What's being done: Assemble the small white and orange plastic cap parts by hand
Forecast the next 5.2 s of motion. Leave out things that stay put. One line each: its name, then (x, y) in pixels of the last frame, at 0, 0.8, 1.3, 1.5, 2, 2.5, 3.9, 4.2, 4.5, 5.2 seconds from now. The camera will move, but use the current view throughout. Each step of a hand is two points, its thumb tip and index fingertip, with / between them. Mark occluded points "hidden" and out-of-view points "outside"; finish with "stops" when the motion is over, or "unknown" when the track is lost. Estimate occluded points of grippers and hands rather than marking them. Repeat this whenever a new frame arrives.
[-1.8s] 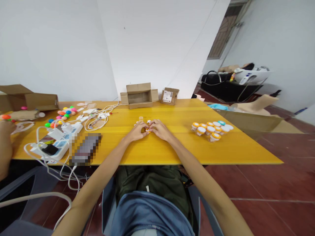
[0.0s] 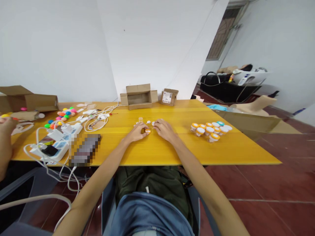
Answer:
right hand: (153, 127)/(151, 129) (150, 127)/(148, 130) (148, 129)/(146, 132) stops

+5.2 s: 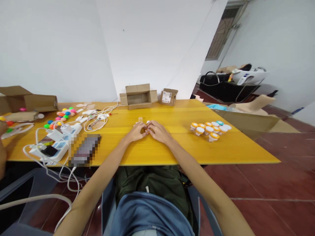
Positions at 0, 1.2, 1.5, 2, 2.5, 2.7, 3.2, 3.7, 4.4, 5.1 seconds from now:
round white plastic cap: hidden hidden (154, 123) (153, 124) (151, 125) (152, 125) (151, 126) (149, 126) stops
right hand: (147, 130)/(146, 132) (150, 126)/(147, 127) (154, 125)/(152, 125) (150, 122)/(152, 125) (149, 122)/(152, 126) (149, 122)/(152, 127) (148, 124)/(152, 127) (147, 126)/(149, 128) stops

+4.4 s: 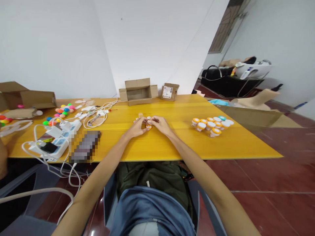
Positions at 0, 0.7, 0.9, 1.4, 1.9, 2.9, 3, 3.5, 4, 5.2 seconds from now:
right hand: (147, 122)/(149, 124) (146, 123)/(148, 124) (145, 124)/(148, 124) (146, 128)/(147, 124) stops

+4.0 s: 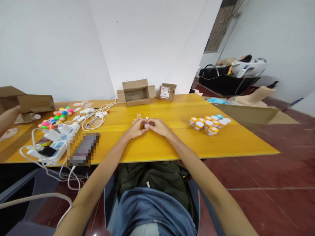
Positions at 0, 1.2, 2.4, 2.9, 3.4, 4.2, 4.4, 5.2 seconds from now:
right hand: (145, 127)/(145, 128) (145, 128)/(145, 128) (144, 128)/(143, 127) (145, 127)/(143, 128) (146, 125)/(144, 127) (146, 121)/(146, 121) stops

